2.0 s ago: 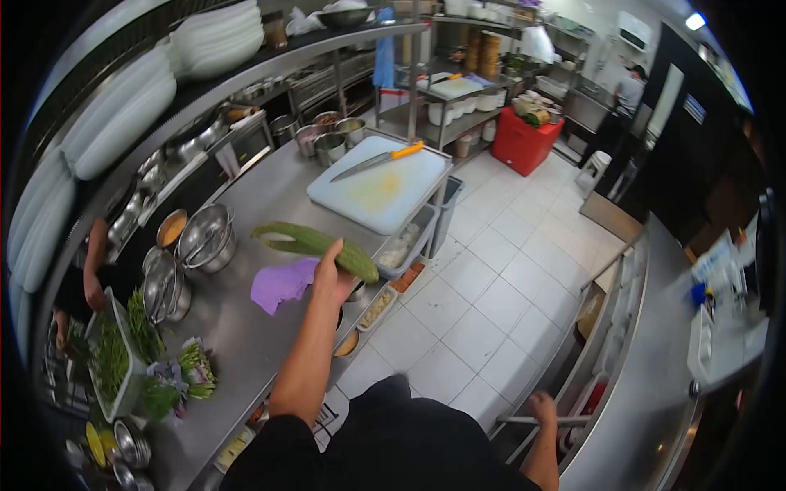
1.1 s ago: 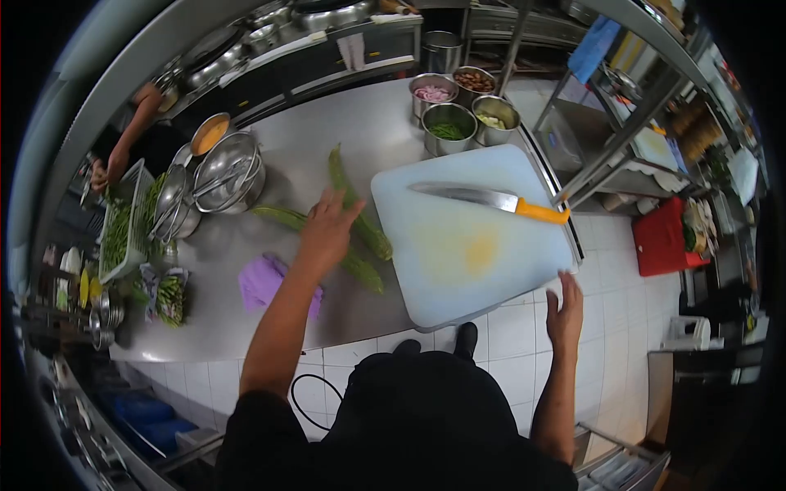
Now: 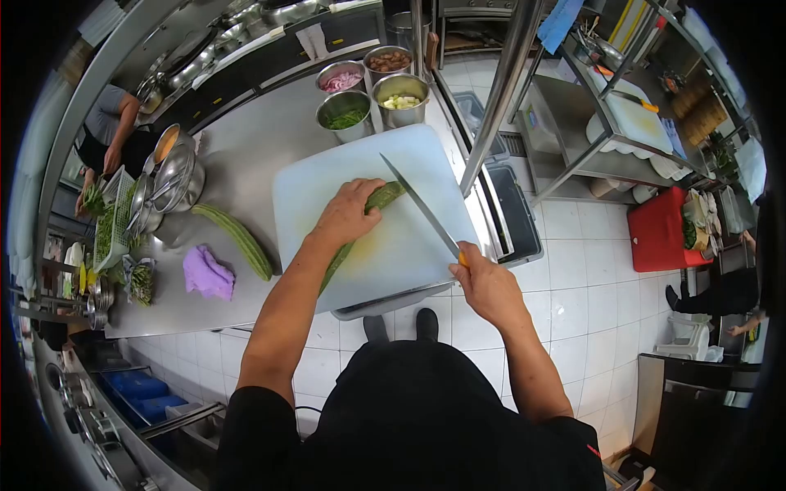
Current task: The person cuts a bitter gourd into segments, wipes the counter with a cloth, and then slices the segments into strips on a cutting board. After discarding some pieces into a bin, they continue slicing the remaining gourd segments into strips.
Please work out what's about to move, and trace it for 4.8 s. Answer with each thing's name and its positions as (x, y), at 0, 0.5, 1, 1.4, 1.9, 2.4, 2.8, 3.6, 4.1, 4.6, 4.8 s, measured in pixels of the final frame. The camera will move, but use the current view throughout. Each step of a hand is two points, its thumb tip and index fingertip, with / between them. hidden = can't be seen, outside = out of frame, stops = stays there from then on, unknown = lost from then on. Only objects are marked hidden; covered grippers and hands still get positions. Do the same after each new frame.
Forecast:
knife with orange handle: (430, 217) (418, 215) (433, 212) (389, 207) (365, 209) (345, 271) (439, 204) (516, 325) (462, 249) (356, 211) (312, 207)
long green gourd: (354, 231) (351, 232) (310, 211) (332, 254) (328, 242) (316, 255) (335, 230) (368, 228) (345, 230) (275, 208) (259, 225)
tapered gourd end piece: hidden hidden hidden hidden (410, 219) (410, 219) (410, 219) (538, 208) hidden hidden hidden
left hand: (377, 210)/(379, 182) (380, 213)/(381, 185) (261, 203)/(242, 195) (293, 275)/(277, 278) (311, 262)/(294, 262) (317, 280)/(297, 271) (340, 267)/(303, 218) (509, 214)/(526, 195) (369, 262)/(353, 214) (286, 216)/(278, 190) (272, 249)/(251, 221)
right hand: (456, 267)/(466, 247) (440, 262)/(453, 256) (451, 258)/(462, 241) (410, 277)/(421, 253) (397, 283)/(408, 257) (386, 307)/(392, 289) (463, 269)/(475, 246) (521, 381)/(534, 365) (487, 310)/(496, 291) (385, 263)/(393, 237) (324, 256)/(327, 222)

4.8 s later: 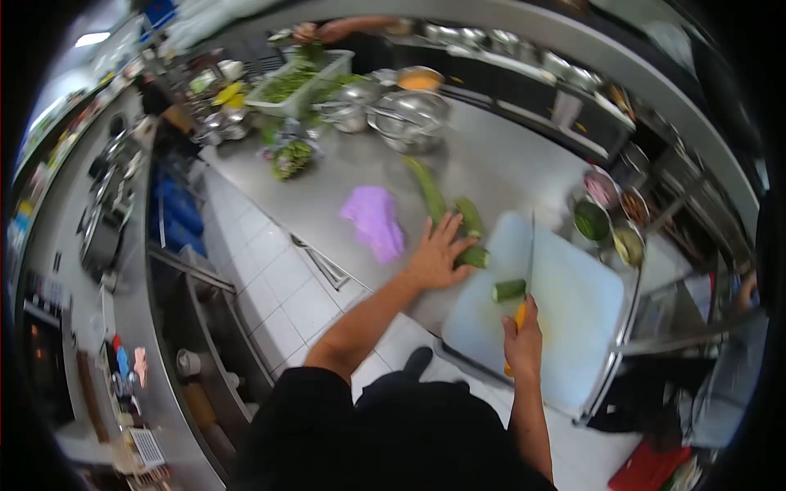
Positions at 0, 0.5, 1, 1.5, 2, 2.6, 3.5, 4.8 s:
knife with orange handle: (529, 276) (542, 254) (575, 333) (557, 342) (576, 329) (557, 332) (566, 326) (589, 409)
long green gourd: (429, 190) (397, 202) (546, 324) (532, 324) (553, 314) (528, 306) (568, 307) (568, 307)
short green gourd segment: hidden hidden hidden hidden hidden hidden (565, 293) (567, 251)
left hand: (466, 269)/(472, 234) (403, 264)/(394, 230) (467, 324)/(503, 301) (477, 299)/(511, 293) (490, 315)/(522, 296) (460, 310)/(479, 282) (510, 309)/(518, 264) (564, 262)/(565, 234)
right hand: (508, 319)/(530, 297) (534, 310)/(548, 287) (566, 387)/(579, 375) (553, 389)/(558, 384) (565, 380)/(576, 373) (549, 379)/(557, 374) (555, 385)/(566, 374) (563, 451)/(571, 446)

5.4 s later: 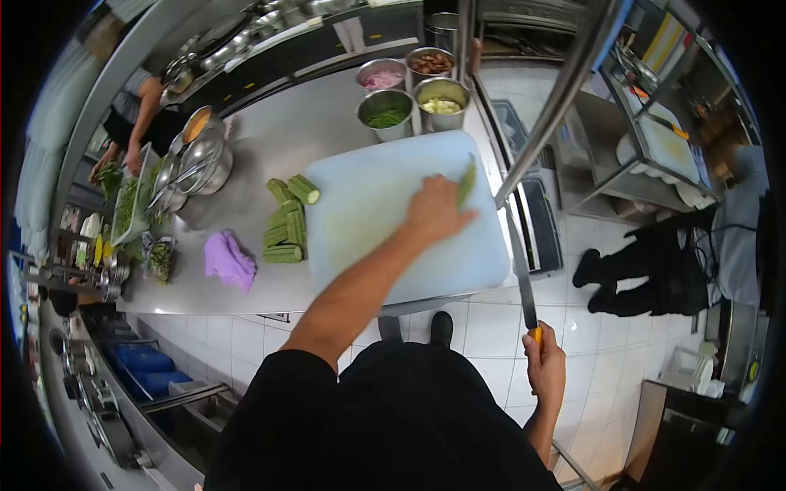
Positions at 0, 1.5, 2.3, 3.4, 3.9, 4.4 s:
knife with orange handle: (524, 280) (412, 198) (429, 206) (409, 216) (367, 251) (367, 251)
purple cloth: (228, 259) (228, 259) (190, 321) (194, 260) stops
short green gourd segment: (303, 189) (303, 189) (303, 189) (303, 189) (320, 206) (320, 205)
left hand: (461, 210)/(449, 192) (241, 296)/(229, 282) (179, 316)/(178, 308) (316, 264)/(305, 232) (299, 419)/(292, 408) (286, 447)/(287, 444)
right hand: (527, 337)/(536, 324) (474, 251)/(479, 221) (477, 269)/(480, 244) (457, 261)/(458, 230) (329, 215)/(317, 197) (317, 205)/(315, 186)

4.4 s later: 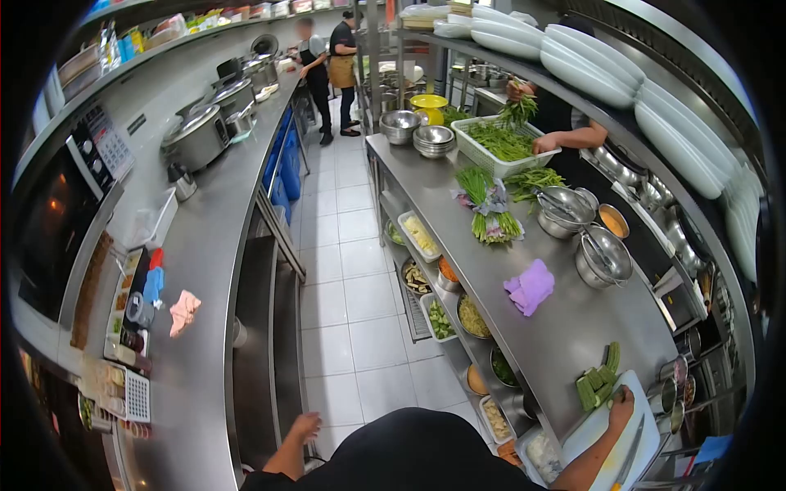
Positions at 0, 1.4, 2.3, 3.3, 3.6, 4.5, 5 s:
knife with orange handle: (631, 452) (645, 467) (632, 475) (626, 468) (616, 476) (624, 467) (636, 467)
short green gourd segment: (617, 396) (622, 400) (615, 465) (609, 464) stops
left hand: (320, 417)/(318, 411) (610, 411)/(625, 396) (603, 470)/(617, 460) (599, 466)/(611, 461) stops
right hand: (617, 397)/(625, 385) outside/(628, 483) outside outside outside outside outside

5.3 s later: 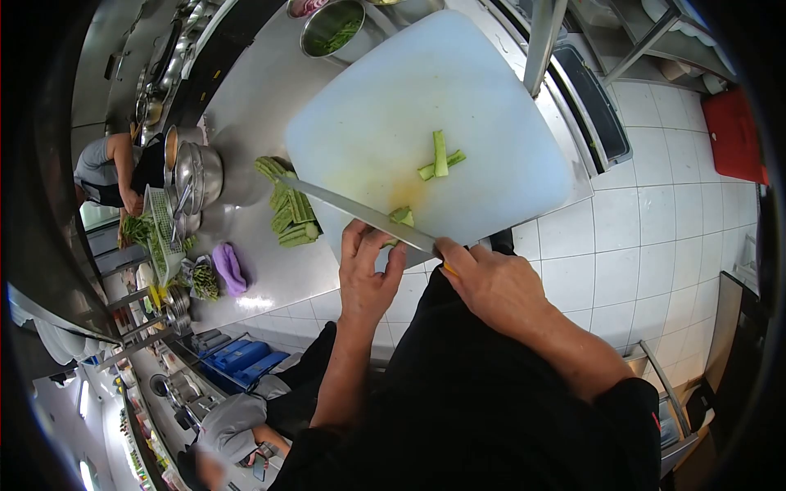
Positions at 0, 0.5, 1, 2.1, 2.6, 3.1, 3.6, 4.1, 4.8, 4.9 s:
knife with orange handle: (375, 220) (385, 210) (379, 221) (405, 224) (359, 229) (407, 224) (350, 231) (412, 225) (364, 226) (379, 225)
left hand: (393, 248)/(391, 229) (392, 247)/(389, 229) (394, 248)/(387, 230) (393, 247)/(387, 228) (386, 250)/(382, 230) (388, 246)/(383, 232) (385, 246)/(378, 227) stops
right hand: (451, 270)/(450, 248) (461, 269)/(465, 238) (457, 274)/(456, 249) (471, 272)/(474, 251) (442, 277)/(443, 246) (473, 269)/(480, 251) (433, 275)/(427, 244) (476, 275)/(481, 255) (449, 268)/(442, 241) (458, 272)/(456, 246)

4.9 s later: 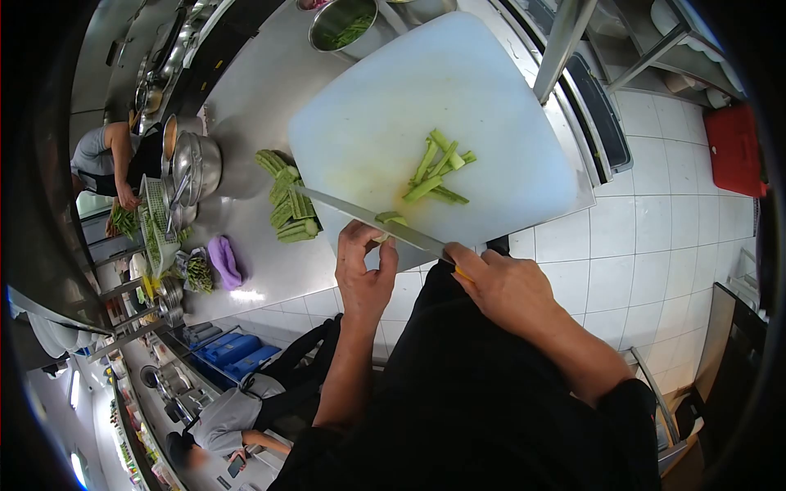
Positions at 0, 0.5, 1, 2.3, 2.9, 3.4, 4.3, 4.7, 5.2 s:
knife with orange handle: (383, 225) (410, 215) (395, 230) (434, 201) (456, 192) (437, 189) (387, 204) (437, 212) (392, 208)
short green gourd segment: (388, 225) (390, 231) (386, 233) (317, 159) stops
short green gourd segment: hidden hidden hidden (298, 201) (319, 211) (401, 212) (406, 216) stops
left hand: (388, 241)/(379, 227) (384, 248)/(378, 229) (386, 247)/(381, 229) (283, 208)/(266, 189) (325, 235)/(316, 201) (403, 234)/(367, 199) (404, 233)/(398, 213) stops
right hand: (461, 275)/(460, 249) (475, 277)/(481, 249) (467, 283)/(472, 260) (490, 272)/(502, 243) (505, 259)/(517, 229) (501, 268)/(507, 241) (464, 271)/(464, 247) (488, 277)/(498, 257) (454, 268)/(462, 251)

